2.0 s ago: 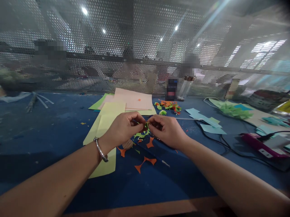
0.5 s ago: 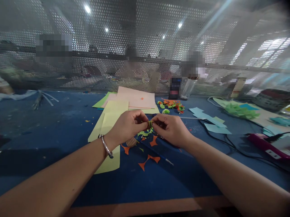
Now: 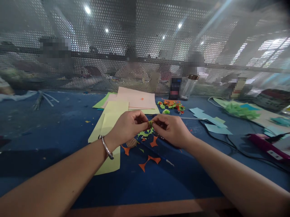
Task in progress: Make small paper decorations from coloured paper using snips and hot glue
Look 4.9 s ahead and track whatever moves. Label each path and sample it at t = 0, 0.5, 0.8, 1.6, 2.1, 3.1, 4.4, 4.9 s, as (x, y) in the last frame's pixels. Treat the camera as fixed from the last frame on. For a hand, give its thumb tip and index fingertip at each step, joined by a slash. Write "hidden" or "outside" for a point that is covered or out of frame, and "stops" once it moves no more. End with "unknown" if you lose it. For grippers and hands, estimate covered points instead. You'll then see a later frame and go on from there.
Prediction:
left hand: (151, 125)/(148, 125) (151, 126)/(148, 125) (148, 125)/(148, 125) (149, 126)/(148, 125) (150, 126)/(149, 126) (146, 123)/(146, 122) (153, 119)/(149, 122) (150, 116)/(150, 118)

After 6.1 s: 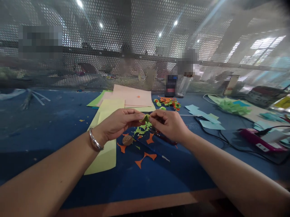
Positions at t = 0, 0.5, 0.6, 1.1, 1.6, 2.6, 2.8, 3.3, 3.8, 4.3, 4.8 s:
right hand: (151, 120)/(150, 123) (150, 120)/(149, 122) (150, 121)/(149, 122) (149, 122)/(147, 123) (148, 124)/(147, 125) (147, 125)/(146, 124) (148, 125)/(146, 125) stops

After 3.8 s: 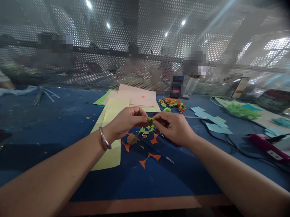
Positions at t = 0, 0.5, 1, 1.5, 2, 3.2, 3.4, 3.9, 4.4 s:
left hand: (150, 120)/(147, 119) (151, 118)/(149, 118) (150, 118)/(148, 118) (149, 119)/(148, 119) (148, 120)/(148, 119) (147, 121)/(146, 121) (148, 122)/(146, 122) (148, 124)/(147, 124) (148, 126)/(149, 123)
right hand: (155, 123)/(153, 124) (156, 123)/(152, 124) (155, 124)/(152, 125) (155, 124)/(151, 126) (155, 125)/(151, 127) (153, 127)/(150, 128) (153, 129)/(149, 129) (152, 130)/(150, 132) (152, 131)/(149, 132)

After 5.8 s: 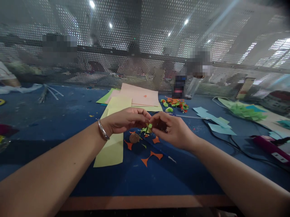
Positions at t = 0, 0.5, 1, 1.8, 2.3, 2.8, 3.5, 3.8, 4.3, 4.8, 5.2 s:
small green paper cutout: (150, 126) (150, 125) (150, 126) (148, 132) (146, 133) (151, 122) (158, 111) (159, 112) (157, 113) stops
left hand: (151, 121)/(151, 121) (150, 124)/(149, 123) (149, 126)/(149, 125) (149, 131)/(149, 127) (150, 127)/(150, 126) (149, 116)/(149, 115) (150, 118)/(153, 116) (150, 117)/(152, 115) (149, 116)/(153, 114) (156, 120)/(154, 116) (156, 118)/(155, 117)
right hand: (154, 131)/(151, 126) (156, 129)/(152, 129) (155, 130)/(151, 130) (153, 133)/(148, 132) (152, 135)/(147, 133) (156, 126)/(153, 125) (159, 116)/(160, 114) stops

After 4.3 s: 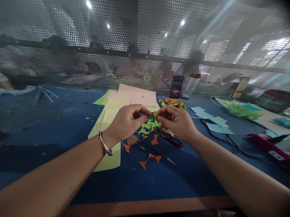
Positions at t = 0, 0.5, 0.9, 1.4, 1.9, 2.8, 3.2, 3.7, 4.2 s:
small green paper cutout: (155, 114) (154, 115) (154, 115) (154, 118) (153, 120) (152, 124) stops
left hand: (147, 118)/(151, 116) (153, 121)/(152, 117) (154, 120)/(153, 118) (150, 119)/(151, 121) (150, 121)/(151, 124) (149, 125)/(149, 126) stops
right hand: (157, 118)/(157, 117) (156, 118)/(156, 117) (156, 119)/(157, 117) (156, 123)/(154, 121) (156, 122)/(154, 123) (155, 125)/(156, 128) stops

